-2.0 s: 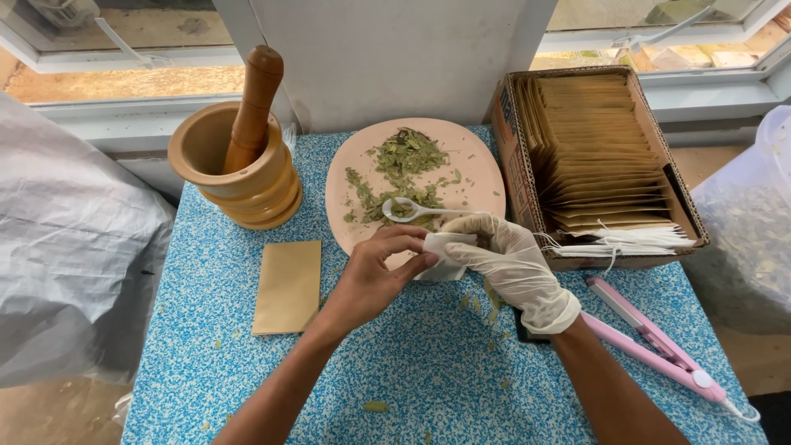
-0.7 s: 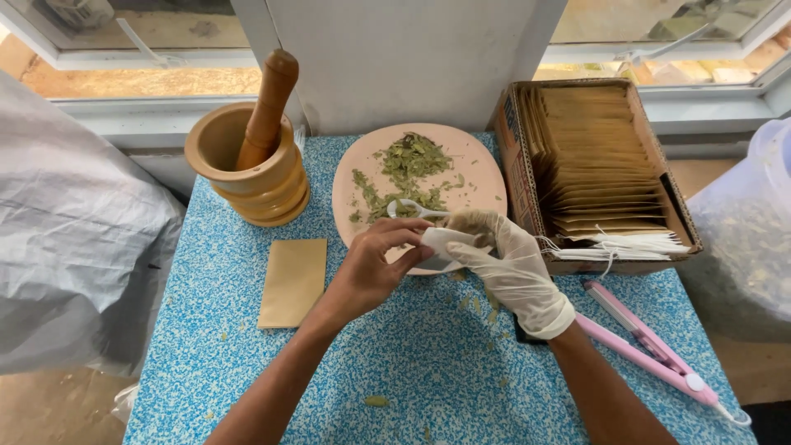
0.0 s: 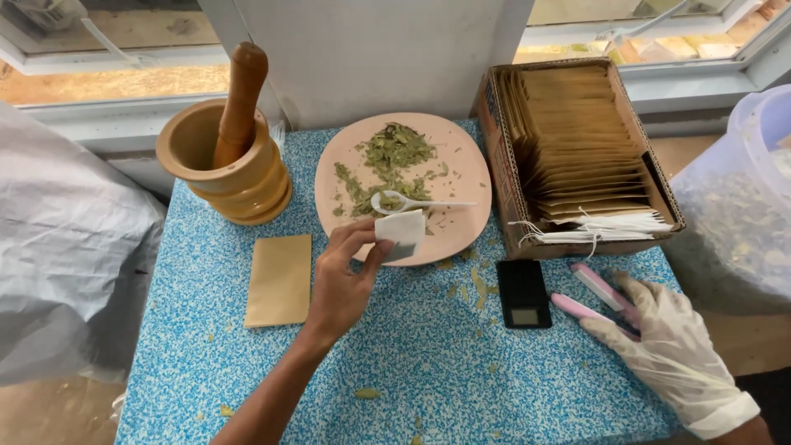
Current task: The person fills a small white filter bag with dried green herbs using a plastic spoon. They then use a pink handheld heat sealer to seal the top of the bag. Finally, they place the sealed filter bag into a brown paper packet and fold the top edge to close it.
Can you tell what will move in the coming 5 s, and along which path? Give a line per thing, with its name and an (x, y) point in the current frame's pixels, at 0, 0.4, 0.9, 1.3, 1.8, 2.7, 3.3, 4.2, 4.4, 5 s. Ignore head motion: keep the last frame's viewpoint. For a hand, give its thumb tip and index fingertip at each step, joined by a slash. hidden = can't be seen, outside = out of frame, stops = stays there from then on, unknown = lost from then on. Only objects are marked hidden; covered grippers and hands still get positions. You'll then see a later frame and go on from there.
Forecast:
small white filter bag: (400, 235) (397, 232) (398, 230) (410, 241) (419, 253) (432, 257) stops
pink handheld heat sealer: (612, 314) (612, 318) (603, 306) (483, 232) (454, 250) (449, 259) stops
left hand: (389, 250)/(385, 234) (386, 247)/(384, 231) (385, 249)/(385, 230) (391, 256)/(397, 243) (399, 264)/(407, 250) (408, 271)/(414, 253) (410, 268)/(414, 262) (415, 269)/(421, 259) stops
right hand: (588, 319)/(619, 275) (603, 345)/(626, 290) (595, 330)/(607, 268) (483, 255)/(489, 214) (455, 266)/(458, 214) (448, 279)/(459, 237) (448, 281)/(459, 242) stops

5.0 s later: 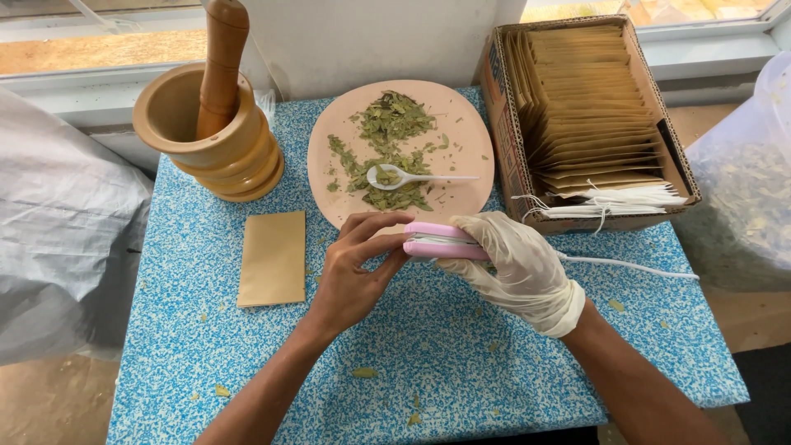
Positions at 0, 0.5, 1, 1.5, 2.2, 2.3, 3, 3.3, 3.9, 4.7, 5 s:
small white filter bag: (433, 240) (434, 241) (434, 241) hidden hidden hidden (423, 257) (422, 259) stops

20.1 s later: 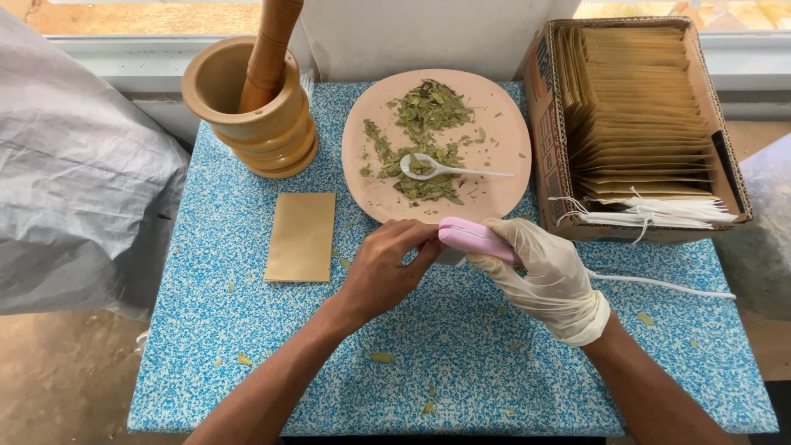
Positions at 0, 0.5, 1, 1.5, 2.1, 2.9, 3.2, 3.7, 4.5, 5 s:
small white filter bag: (451, 255) (451, 255) (451, 255) (451, 255) (450, 252) (448, 224) (447, 220) (453, 226) (448, 226) (446, 227)
pink handheld heat sealer: (481, 240) (480, 240) (481, 240) (480, 240) (480, 241) (645, 287) (670, 304) (683, 318) stops
left hand: (441, 240)/(447, 234) (440, 239)/(448, 233) (441, 240)/(447, 233) (440, 239)/(447, 234) (441, 242)/(447, 235) (431, 233)/(434, 222) (431, 231)/(431, 221) (436, 236)/(440, 224) stops
right hand: (474, 255)/(487, 229) (473, 256)/(488, 230) (475, 256)/(488, 229) (475, 256)/(488, 230) (473, 255)/(488, 228) (631, 320)/(646, 237) (647, 328)/(656, 262) (629, 302)/(696, 264) (460, 236)/(465, 229) (454, 240)/(457, 235)

